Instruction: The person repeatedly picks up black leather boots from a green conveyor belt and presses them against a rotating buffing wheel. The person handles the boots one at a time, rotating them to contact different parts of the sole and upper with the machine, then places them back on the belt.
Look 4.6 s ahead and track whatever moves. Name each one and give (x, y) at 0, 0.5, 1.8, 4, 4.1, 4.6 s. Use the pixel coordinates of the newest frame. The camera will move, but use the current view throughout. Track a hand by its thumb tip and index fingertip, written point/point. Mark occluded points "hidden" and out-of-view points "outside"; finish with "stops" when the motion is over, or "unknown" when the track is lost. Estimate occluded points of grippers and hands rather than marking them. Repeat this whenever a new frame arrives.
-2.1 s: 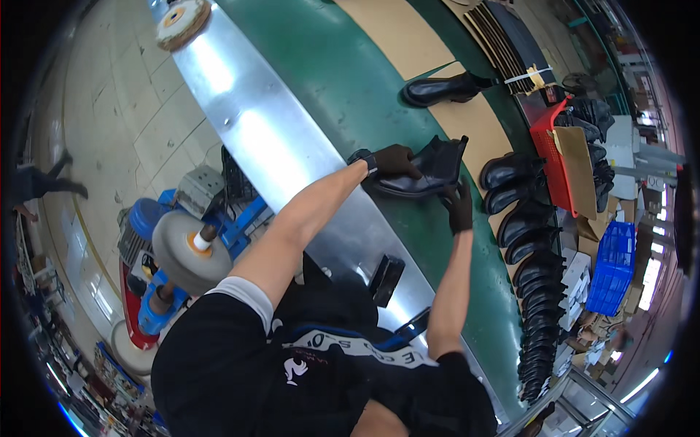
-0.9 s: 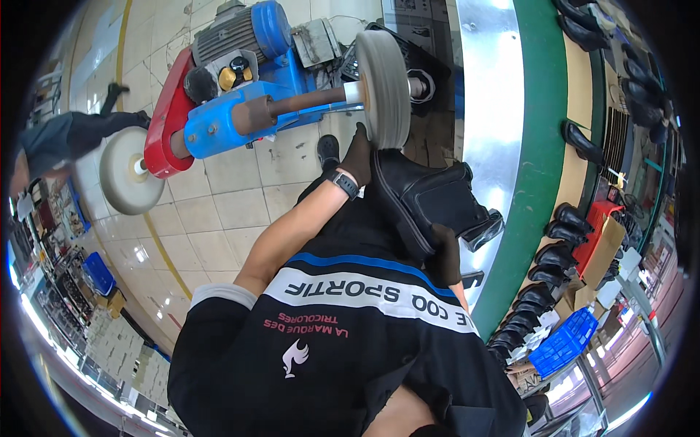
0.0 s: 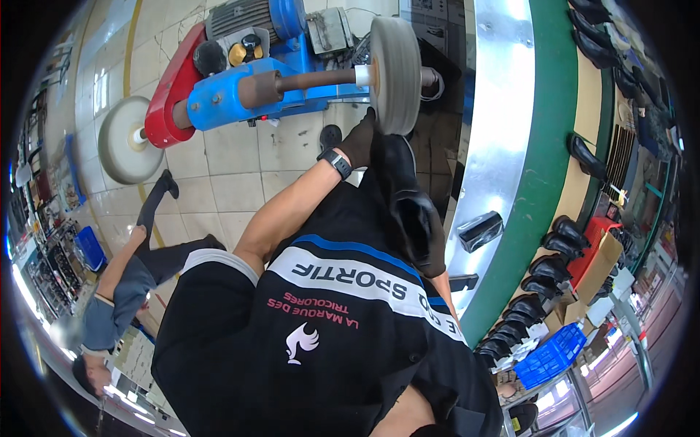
black leather ankle boot: (400, 186) (378, 154) (396, 153) (392, 182) (396, 184) (411, 166)
left hand: (377, 108)/(403, 120) (383, 104)/(395, 108) (393, 94)/(385, 102) (377, 129)/(389, 128) (383, 133)/(392, 130) (373, 128)/(381, 119)
right hand: (403, 234)/(421, 200) (412, 164)/(406, 134) (371, 194)/(387, 169) (389, 212)/(406, 180) (391, 211)/(406, 181) (425, 178)/(398, 166)

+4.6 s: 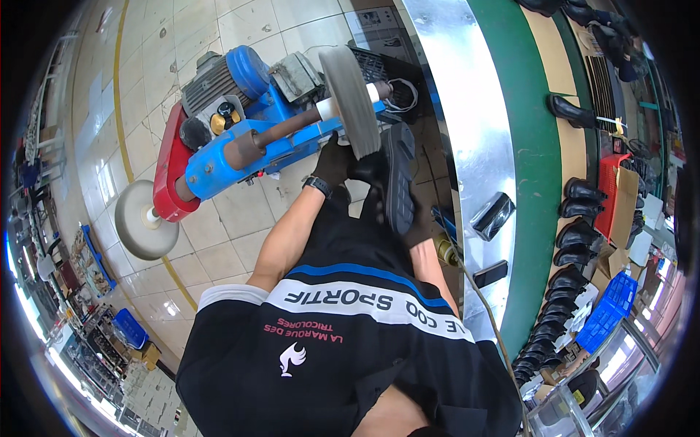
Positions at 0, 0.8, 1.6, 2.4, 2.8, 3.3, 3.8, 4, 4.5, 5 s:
black leather ankle boot: (389, 177) (380, 182) (347, 167) (584, 171) (581, 182) stops
black leather ankle boot: (570, 111) (570, 111) (570, 111) (570, 111) (570, 111) (561, 123) (570, 122) (568, 121) (548, 127) (594, 136)
left hand: (356, 155)/(361, 144) (343, 175)/(349, 161) (318, 171)/(317, 167) (417, 80)/(434, 107) (429, 112)/(437, 139) (401, 154)/(400, 170) (271, 215)/(276, 220) (287, 199)/(289, 203) (479, 151)/(483, 147) (501, 109)/(490, 49)
right hand: (415, 184)/(387, 182) (413, 192)/(382, 194) (379, 140)/(380, 143) (574, 172)/(571, 173) (554, 142)/(548, 159) (556, 114)/(552, 130) (577, 120)/(582, 122) (580, 122)/(579, 123) (551, 129)/(554, 133) (609, 168)/(609, 165)

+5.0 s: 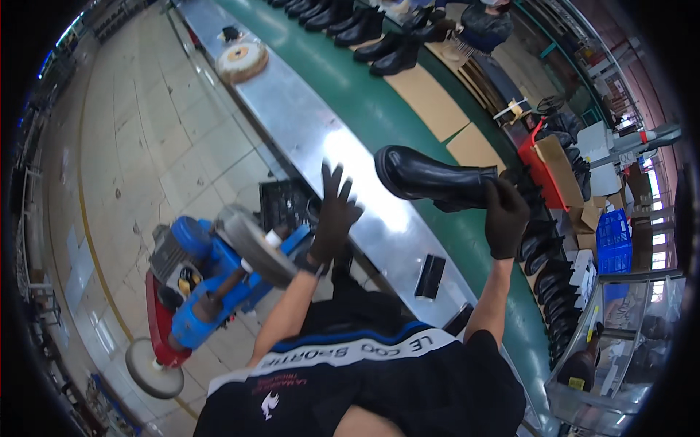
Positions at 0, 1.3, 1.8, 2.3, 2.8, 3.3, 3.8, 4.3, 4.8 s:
black leather ankle boot: (437, 181) (392, 346) (329, 323) (327, 311) (311, 292) (317, 314) (290, 304) (328, 292) (289, 307)
left hand: (358, 211)/(327, 168) (372, 300)/(374, 283) (321, 302)/(317, 294) (279, 281)/(308, 268) (275, 262)/(297, 256) (279, 284)/(298, 278) (287, 271)/(307, 263) (290, 274)/(300, 269) (258, 292)/(258, 290)
right hand: (485, 183)/(487, 179) (375, 361)/(371, 345) (349, 341)/(345, 331) (362, 330)/(356, 322) (318, 295)/(313, 294) (365, 343)/(357, 314) (318, 315)/(297, 289) (339, 298)/(337, 296) (328, 282)/(326, 295)

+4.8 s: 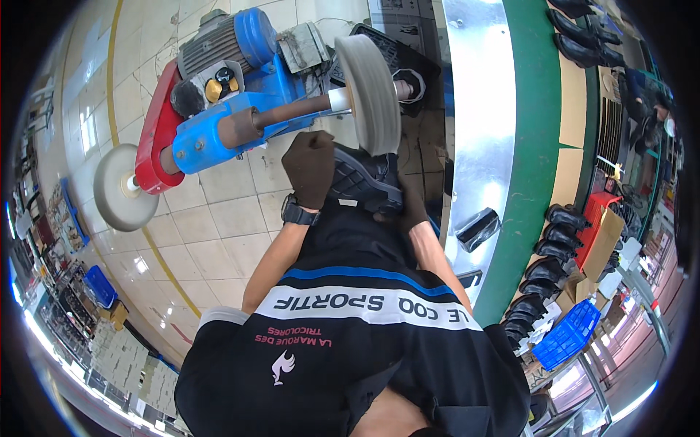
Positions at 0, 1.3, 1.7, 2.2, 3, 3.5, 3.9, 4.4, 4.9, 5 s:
black leather ankle boot: (361, 180) (379, 167) (391, 190) (366, 198) (400, 183) (395, 186) (380, 194) (381, 171) (386, 193) (393, 194)
left hand: (327, 140)/(329, 138) (363, 111)/(373, 112) (357, 145)/(352, 136) (322, 165)/(336, 163) (373, 155)/(385, 138) (365, 163)/(375, 153) (341, 164)/(353, 166) (347, 136)/(357, 135) (353, 183)/(350, 169) (360, 181)/(357, 167)
right hand: (400, 171)/(383, 179) (380, 163)/(368, 161) (362, 235)/(408, 198) (378, 265)/(386, 212) (430, 221)/(400, 206) (427, 224)/(394, 215) (418, 233)/(385, 233) (411, 199)/(385, 189) (419, 232)/(387, 228) (424, 235)/(393, 228)

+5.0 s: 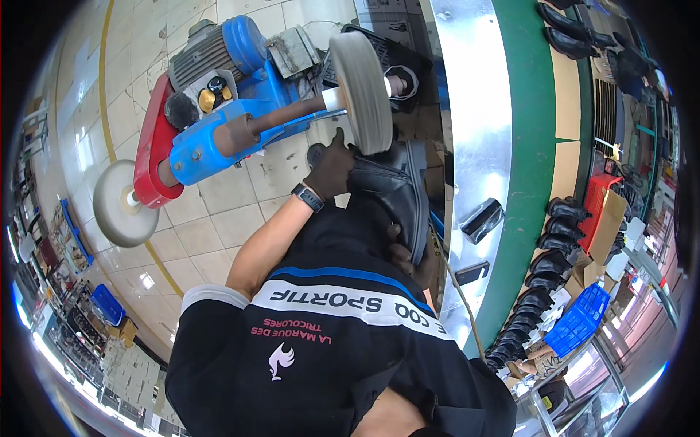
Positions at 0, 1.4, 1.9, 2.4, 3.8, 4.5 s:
black leather ankle boot: (394, 191) (371, 189) (377, 206) (372, 192) (428, 211) (383, 194)
left hand: (360, 180)/(356, 166) (342, 184)/(339, 177) (350, 209)/(358, 199) (345, 182)/(348, 183) (390, 208)/(404, 194) (360, 190)/(368, 168)
right hand: (428, 229)/(396, 226) (404, 201)/(390, 196) (391, 256)/(401, 217) (384, 243)/(402, 205) (445, 283)/(462, 228) (405, 243)/(413, 212)

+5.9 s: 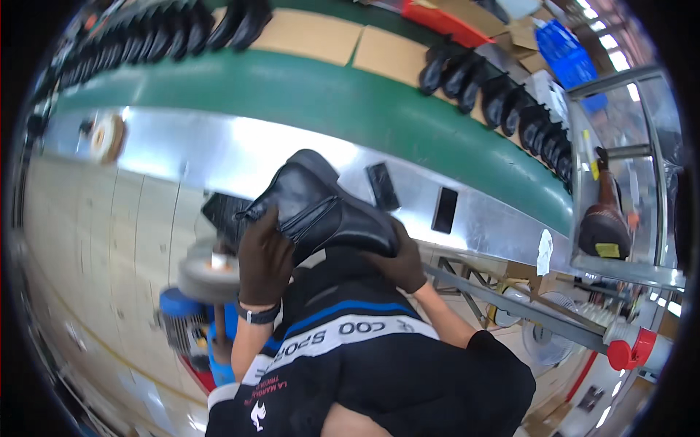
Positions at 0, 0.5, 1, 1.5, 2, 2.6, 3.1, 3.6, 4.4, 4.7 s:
black leather ankle boot: (319, 213) (410, 52) (421, 63) stops
black leather ankle boot: (253, 22) (253, 22) (253, 22) (252, 28) (256, 43) (285, 195) (326, 271) (301, 268) (310, 294) (304, 302)
left hand: (285, 240)/(278, 208) (246, 159)/(258, 152) (258, 176)/(247, 170) (266, 175)/(254, 169) (288, 155)/(257, 145) (235, 226)/(192, 219) (269, 291)/(278, 271) (246, 286)/(254, 265) (254, 299)/(264, 280) (256, 280)/(261, 266)
right hand: (363, 254)/(384, 215) (405, 71)/(404, 73) (350, 81)/(350, 81) (253, 16)/(256, 11) (275, 35)/(267, 26) (354, 173)/(356, 132) (361, 284)/(346, 267) (314, 288)/(306, 284) (341, 308)/(316, 285) (314, 309)/(274, 297)

